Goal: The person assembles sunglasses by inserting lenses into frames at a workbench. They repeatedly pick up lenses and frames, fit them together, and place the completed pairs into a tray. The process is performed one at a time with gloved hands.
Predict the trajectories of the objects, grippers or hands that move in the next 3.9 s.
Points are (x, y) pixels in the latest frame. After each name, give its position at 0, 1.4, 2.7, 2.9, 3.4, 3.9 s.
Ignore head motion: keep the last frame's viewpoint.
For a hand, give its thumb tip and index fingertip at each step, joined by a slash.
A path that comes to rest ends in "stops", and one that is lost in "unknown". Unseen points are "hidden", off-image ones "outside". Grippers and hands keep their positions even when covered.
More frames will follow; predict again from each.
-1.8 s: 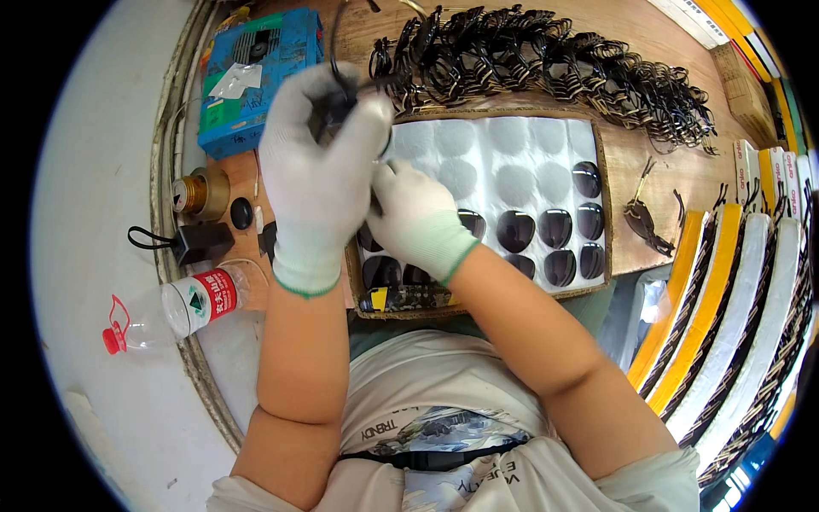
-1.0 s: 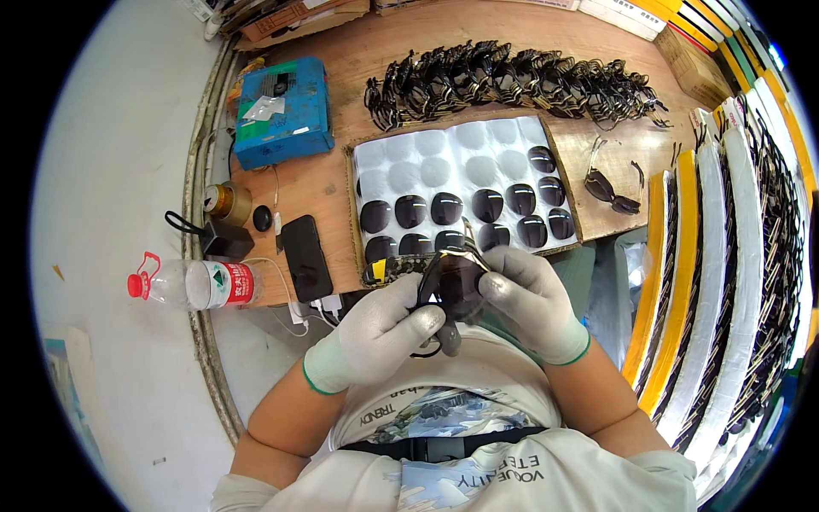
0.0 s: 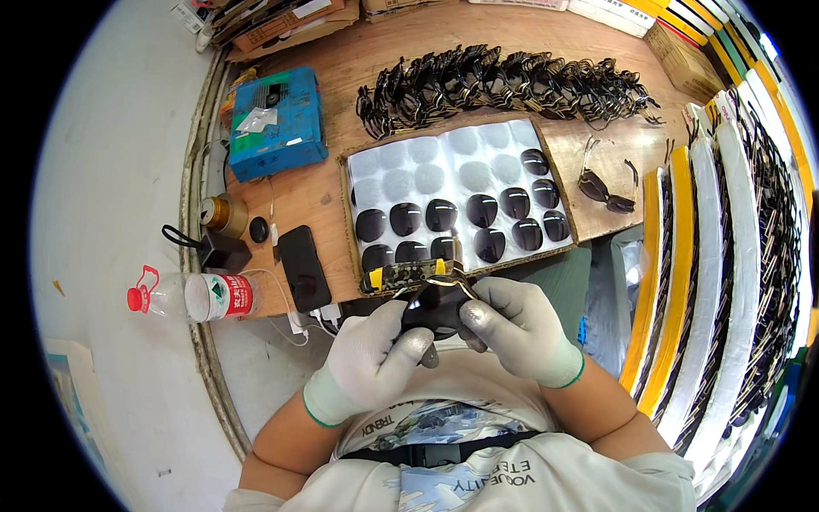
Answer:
black and gold sunglasses frame: (435, 305) (615, 258) (436, 323) (439, 326) (450, 325) (459, 304)
dark tinted lens: (433, 310) (628, 251) hidden hidden hidden hidden
dark tinted lens: (535, 161) (536, 160) (439, 332) (440, 335) (460, 332) (473, 309)
left hand: (428, 332)/(431, 322) (534, 174)/(509, 150) (414, 342)/(423, 331) (418, 338)/(429, 334) (435, 353)/(423, 340) (457, 334)/(438, 319)
right hand: (462, 310)/(461, 324) (613, 271)/(637, 219) (466, 347)/(449, 349) (465, 353)/(453, 351) (466, 354)/(456, 337) (466, 342)/(477, 314)

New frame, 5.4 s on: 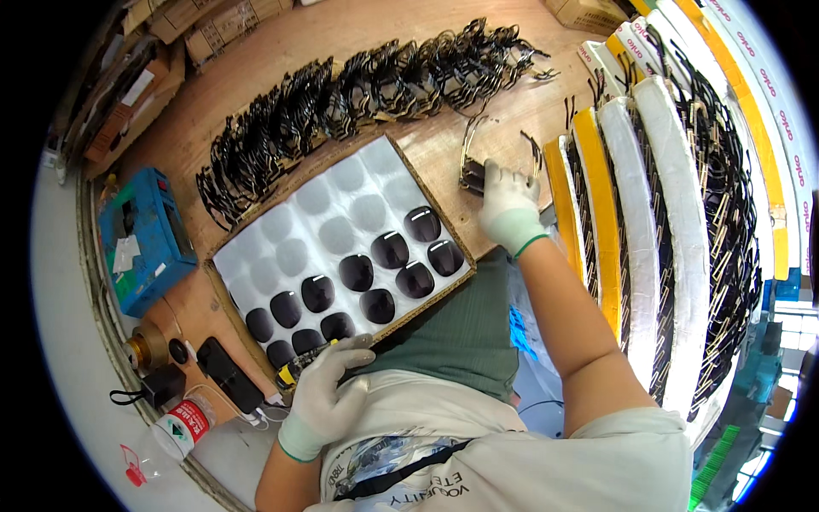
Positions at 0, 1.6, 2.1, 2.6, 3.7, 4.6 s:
black and gold sunglasses frame: (484, 177) (671, 407) (699, 443) hidden hidden hidden
assembled dark sunglasses: (473, 183) (678, 410) hidden hidden hidden hidden
left hand: (360, 383)/(366, 358) (442, 396)/(454, 377) (432, 386)/(444, 366) (311, 427)/(303, 423) (372, 473)/(383, 477) (313, 444)/(316, 440)
right hand: (491, 200)/(495, 168) (677, 418)/(688, 403) (690, 484)/(701, 475) (483, 262)/(485, 234) (523, 182)/(544, 170) (475, 181)/(500, 154)

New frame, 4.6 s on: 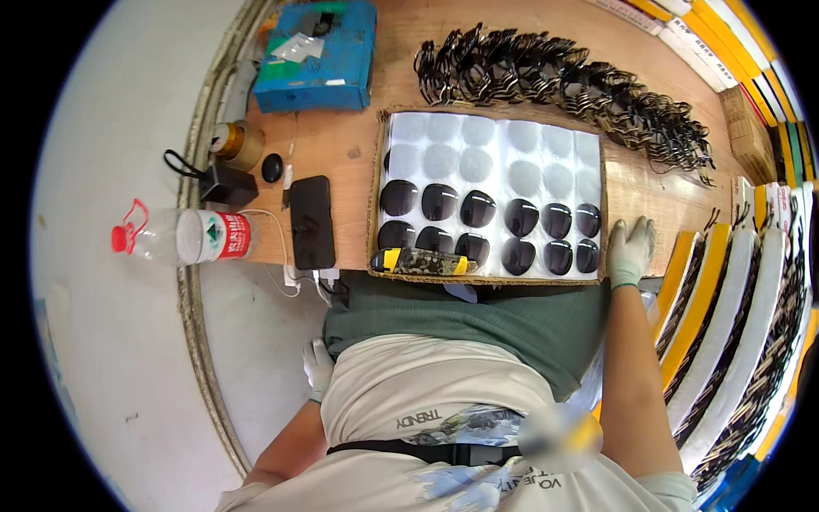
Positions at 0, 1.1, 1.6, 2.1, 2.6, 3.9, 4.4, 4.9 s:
black and gold sunglasses frame: hidden hidden hidden hidden (435, 79) (436, 236) (430, 252) (463, 272)
dark tinted lens: (477, 209) (477, 209) (477, 209) (482, 210) (498, 242) (432, 241) (426, 257) (459, 277)
left hand: (319, 341)/(321, 340) (384, 344)/(377, 327) (382, 332)/(373, 323) (359, 293)/(356, 293) (437, 83)/(414, 81) (407, 273)/(440, 261) (399, 291)/(415, 282) (415, 302)/(426, 294)
right hand: (621, 224)/(647, 218) (498, 339)/(507, 343) (510, 318)/(533, 322) (477, 223)/(502, 199) (503, 251)/(510, 230) (480, 243)/(479, 215) (462, 252)/(448, 278) (487, 299)/(477, 304)

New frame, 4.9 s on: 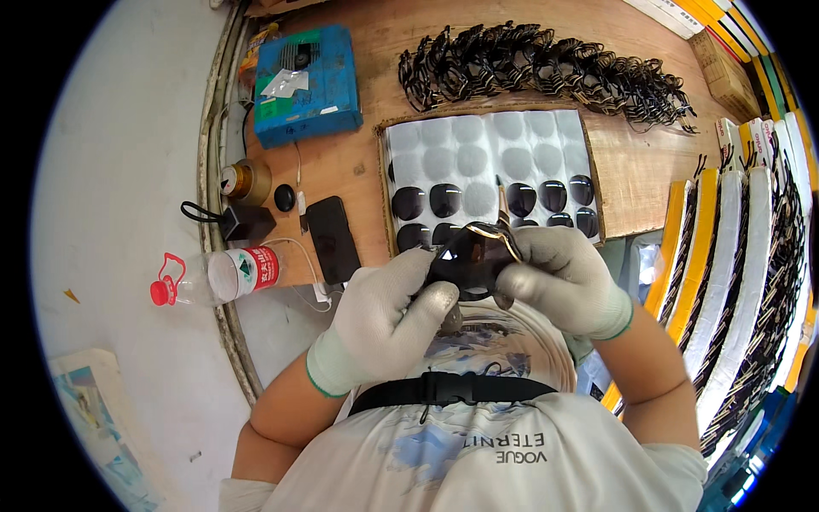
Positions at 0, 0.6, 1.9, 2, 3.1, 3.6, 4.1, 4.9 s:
black and gold sunglasses frame: (473, 257) (564, 212) (493, 229) (469, 231) (538, 276) (528, 247) (480, 244) (496, 244)
dark tinted lens: (471, 262) (506, 221) hidden hidden hidden hidden hidden hidden
dark tinted lens: (521, 200) (521, 200) (508, 245) (500, 248) (515, 299) (507, 273) (495, 265) (487, 258)
left hand: (440, 289)/(447, 281) (496, 256)/(496, 201) (492, 248)/(486, 226) (473, 248)/(475, 228) (490, 317)/(479, 299) (488, 276)/(502, 263) (469, 274)/(476, 271) (465, 261)/(469, 254)
right hand: (496, 275)/(490, 281) (508, 248)/(506, 258) (521, 283)/(507, 249) (514, 283)/(493, 257) (541, 310)/(516, 313) (527, 289)/(512, 295) (505, 286)/(487, 287) (494, 276)/(478, 281)

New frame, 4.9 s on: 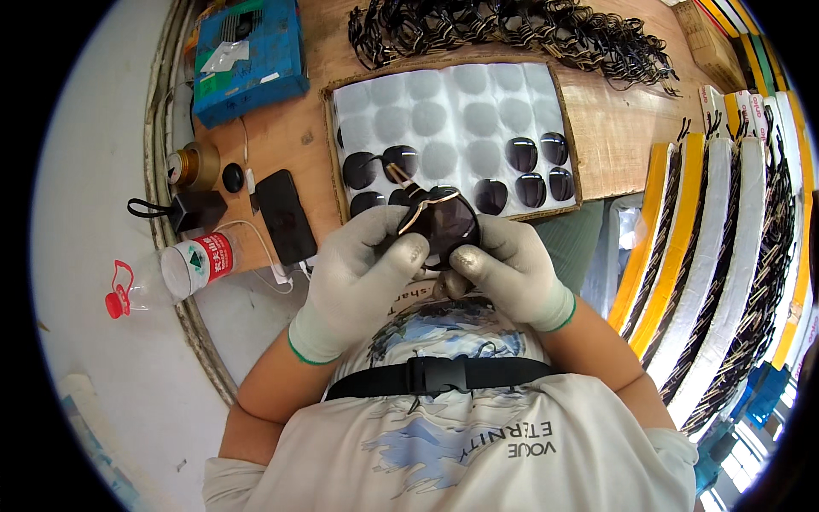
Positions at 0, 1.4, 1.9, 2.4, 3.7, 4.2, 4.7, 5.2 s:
black and gold sunglasses frame: (439, 224) (538, 205) (509, 211) (596, 166) (602, 163) stops
black and gold sunglasses frame: hidden hidden hidden (352, 50) (427, 156) (508, 211) (495, 226) (485, 225)
dark tinted lens: (447, 229) (494, 177) (501, 228) hidden hidden hidden hidden hidden
dark tinted lens: (399, 163) (399, 163) (399, 163) (399, 163) hidden (502, 219) (484, 231) (474, 230)
left hand: (419, 236)/(425, 226) (469, 199)/(482, 179) (489, 259)/(487, 222) (352, 31)/(347, 44) (421, 200)/(428, 183) (492, 242)/(495, 230) (470, 264)/(482, 245) (460, 256)/(471, 245)
right hand: (456, 250)/(438, 256) (600, 262)/(486, 195) (530, 256)/(510, 230) (601, 184)/(600, 171) (449, 193)/(457, 181) (529, 238)/(532, 206) (530, 231)/(505, 247) (512, 230)/(508, 261)

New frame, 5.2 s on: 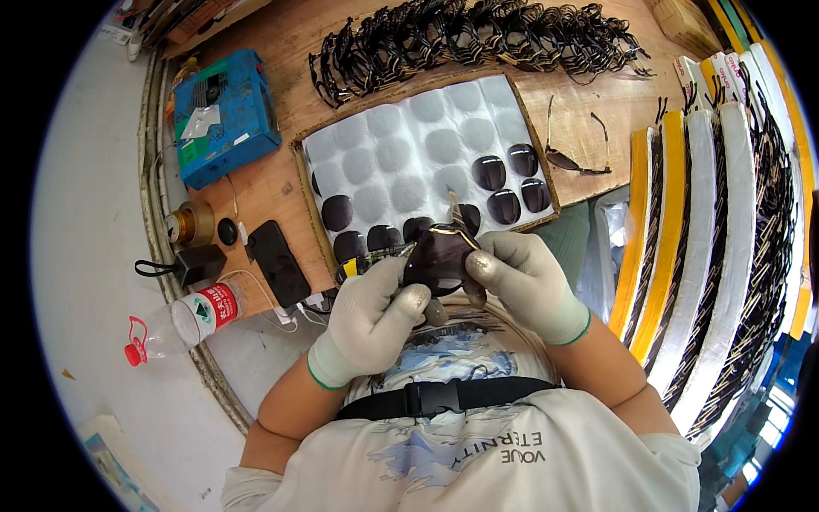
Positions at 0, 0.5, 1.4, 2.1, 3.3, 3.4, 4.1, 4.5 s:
black and gold sunglasses frame: (442, 257) (434, 241) (589, 244) (433, 263) (478, 263) (477, 261) (491, 249) (559, 164)
dark tinted lens: (439, 261) (433, 239) (580, 256) (456, 325) hidden hidden hidden hidden
dark tinted lens: (489, 173) (489, 173) (484, 171) (434, 262) (486, 271) (485, 269) (493, 259) hidden
left hand: (418, 291)/(434, 277) (436, 273)/(422, 236) (485, 176)/(474, 148) (385, 260)/(416, 239) (443, 278)/(449, 267) (445, 277)/(452, 265) (467, 278)/(471, 240) (437, 234)/(434, 208)
right hand: (468, 259)/(471, 288) (448, 266)/(446, 267) (578, 273)/(593, 210) (449, 297)/(430, 284) (481, 296)/(473, 279) (480, 295)/(474, 278) (510, 252)/(495, 218) (575, 175)/(572, 166)

